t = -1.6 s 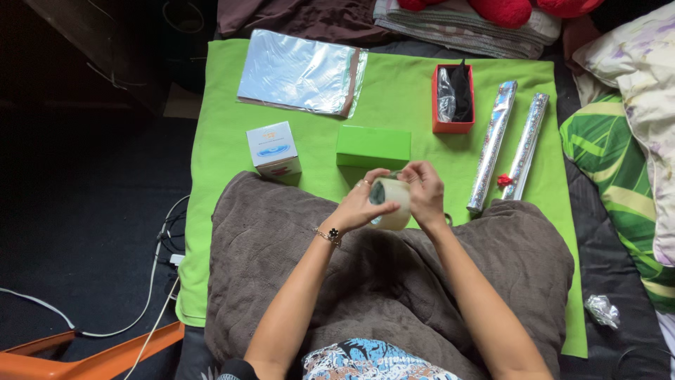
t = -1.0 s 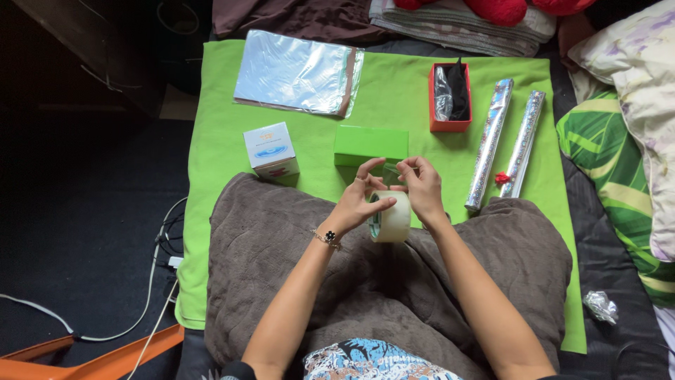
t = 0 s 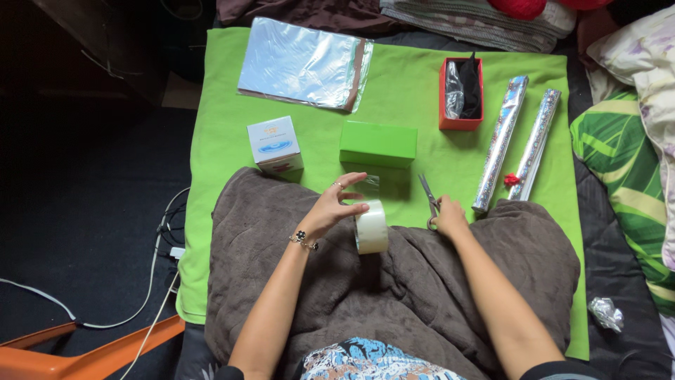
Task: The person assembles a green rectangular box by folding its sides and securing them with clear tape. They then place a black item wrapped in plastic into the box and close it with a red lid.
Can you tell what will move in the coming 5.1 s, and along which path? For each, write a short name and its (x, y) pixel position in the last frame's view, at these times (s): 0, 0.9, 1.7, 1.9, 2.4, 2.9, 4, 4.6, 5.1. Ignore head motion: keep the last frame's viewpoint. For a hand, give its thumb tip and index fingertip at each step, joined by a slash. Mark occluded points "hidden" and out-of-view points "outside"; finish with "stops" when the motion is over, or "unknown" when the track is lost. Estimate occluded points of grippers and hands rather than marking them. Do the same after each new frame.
roll of clear tape: (370, 227) (368, 240) (373, 246) (372, 247) (376, 246) (386, 252) (391, 255) (393, 258) (395, 261)
gray-handled scissors: (432, 203) (422, 212) (421, 207) (421, 208) (428, 205) (439, 212) (445, 217) (439, 216) (440, 217)
left hand: (368, 208)/(366, 175) (366, 219)/(369, 183) (371, 225)/(378, 187) (371, 225)/(379, 187) (376, 225)/(383, 187) (389, 232)/(395, 192) (392, 231)/(400, 193) (394, 236)/(405, 194) (398, 236)/(410, 197)
right hand: (433, 218)/(440, 202) (442, 233)/(425, 220) (446, 217)/(424, 211) (445, 216)/(424, 210) (451, 217)/(432, 209) (459, 224)/(440, 216) (470, 229)/(444, 226) (462, 233)/(436, 228) (461, 233)/(436, 227)

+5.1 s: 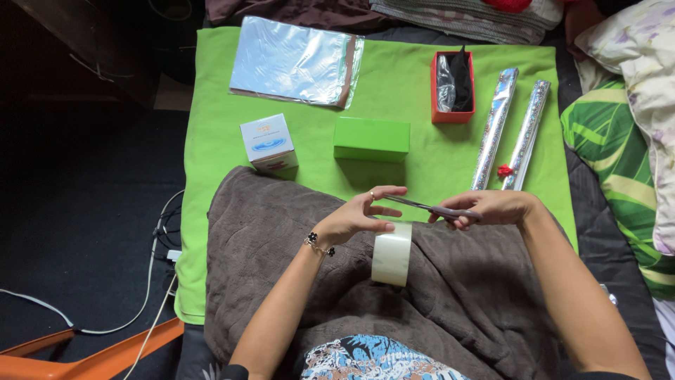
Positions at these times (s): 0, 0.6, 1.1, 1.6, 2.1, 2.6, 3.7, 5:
roll of clear tape: (391, 255) (381, 262) (383, 274) (382, 229) (356, 191) (352, 185) stops
gray-handled scissors: (435, 210) (435, 218) (447, 192) (430, 191) (434, 188) (424, 189) stops
cut strip of clear tape: hidden hidden hidden (364, 172) (369, 168) (375, 165) (397, 141) (403, 138)
left hand: (393, 231)/(405, 191) (390, 240)/(397, 191) (378, 246)/(389, 204) (362, 208)/(361, 165) (342, 183)/(332, 147) (354, 184)/(342, 138) (382, 185)/(384, 156) (371, 143)/(372, 135)
right hand: (456, 226)/(431, 221) (457, 230)/(436, 227) (447, 209)/(452, 202) (430, 206)/(440, 193) (431, 205)/(446, 192) (409, 174)/(408, 165) (396, 132)/(399, 133) (404, 129)/(405, 131)

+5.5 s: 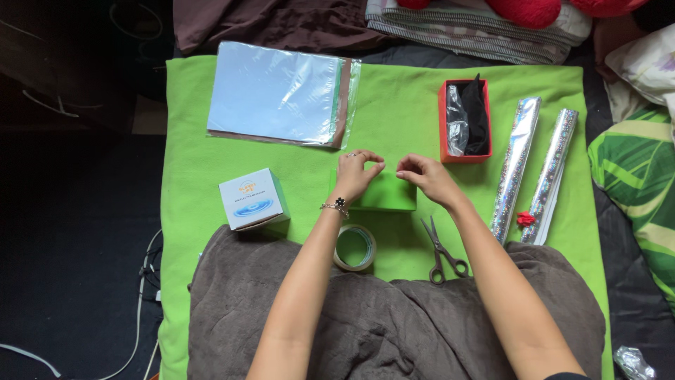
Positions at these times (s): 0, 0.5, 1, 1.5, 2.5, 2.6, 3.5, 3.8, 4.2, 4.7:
left hand: (382, 167)/(379, 162) (378, 168)/(381, 149) (380, 168)/(376, 167) (379, 165)/(377, 161) (375, 171)/(355, 145) (375, 172)/(354, 145) (371, 175)/(352, 142) (383, 181)/(349, 145) (377, 179)/(347, 144) (377, 179)/(347, 144)
right hand: (399, 175)/(399, 172) (397, 176)/(397, 173) (397, 169)/(398, 167) (397, 167)/(400, 162) (391, 172)/(405, 156) (391, 171)/(404, 157) (395, 176)/(404, 162) (400, 179)/(407, 165) (393, 173)/(397, 173) (392, 174)/(398, 174)

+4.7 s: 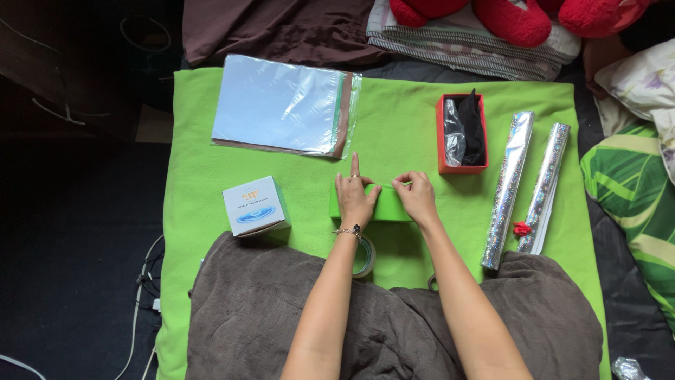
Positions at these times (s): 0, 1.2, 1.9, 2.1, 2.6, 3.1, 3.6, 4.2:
left hand: (380, 187)/(351, 153) (385, 189)/(349, 159) (377, 186)/(370, 182) (384, 194)/(352, 168) (374, 183)/(372, 176) (379, 194)/(363, 177) (366, 193)/(357, 168) (358, 210)/(380, 197)
right hand: (394, 182)/(400, 182) (398, 182)/(402, 182) (407, 199)/(399, 190) (397, 195)/(411, 181) (407, 193)/(418, 176) (397, 195)/(415, 174) (401, 196)/(414, 173) (404, 209)/(395, 198)

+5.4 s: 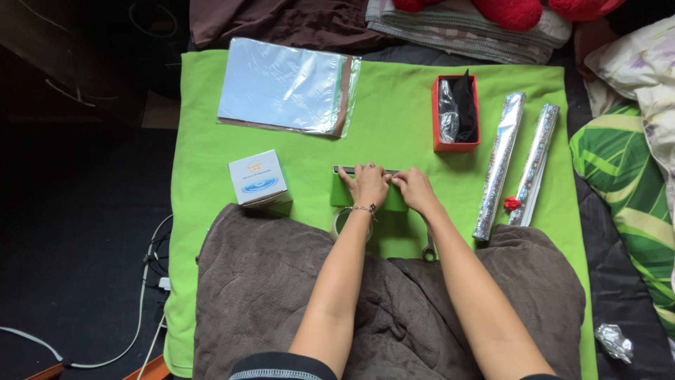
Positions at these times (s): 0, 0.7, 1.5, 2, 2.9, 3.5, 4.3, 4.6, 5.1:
green rectangular box: (371, 189) (374, 188) (373, 189) (376, 189) (393, 176) (392, 174) (412, 174) (401, 176) (391, 184)
left hand: (388, 175)/(384, 178) (382, 175)/(380, 178) (382, 177)/(381, 179) (377, 182)/(390, 166) (352, 180)/(349, 171) (374, 193)/(377, 192) (401, 213)/(385, 175) (396, 196)/(367, 162) (354, 163)/(340, 156)
right hand: (396, 178)/(394, 175) (398, 178)/(397, 177) (396, 179)/(396, 176) (400, 185)/(401, 183) (406, 198)/(408, 197) (400, 205)/(401, 198) (424, 179)/(428, 182) (398, 186)/(408, 181) (409, 193)/(435, 170)

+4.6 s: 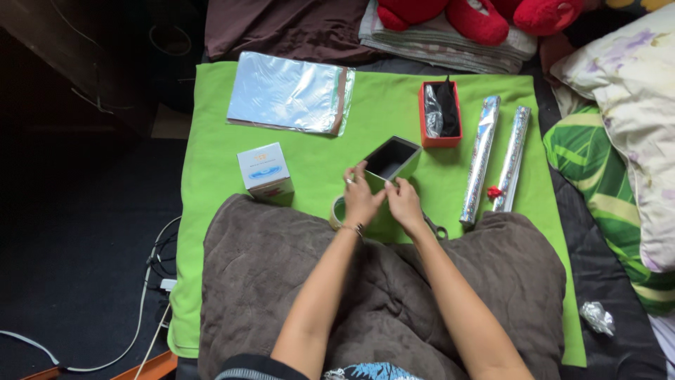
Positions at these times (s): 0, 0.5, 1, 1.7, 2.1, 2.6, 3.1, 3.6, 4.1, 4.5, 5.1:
roll of clear tape: (347, 213) (347, 213) (347, 213) (347, 213) (347, 213) (347, 213) (350, 218) (373, 202) (392, 214) (402, 224) (394, 210)
green rectangular box: (389, 164) (382, 174) (376, 168) stops
left hand: (387, 190)/(359, 161) (348, 165)/(335, 161) (349, 175)/(340, 160) (358, 177)/(354, 162) (359, 179)/(358, 164) (357, 179)/(348, 161) (324, 194)/(323, 188) (382, 219)/(350, 176) (387, 220)/(361, 176) (385, 220)/(386, 195) (400, 224)/(383, 194)
right hand: (388, 181)/(397, 178) (399, 189)/(420, 167) (399, 188)/(413, 167) (369, 171)/(361, 160) (371, 172)/(362, 156) (373, 171)/(365, 155) (367, 235)/(360, 226) (393, 212)/(386, 209) (416, 218)/(407, 216) (428, 216)/(412, 208) (411, 200)/(413, 198)

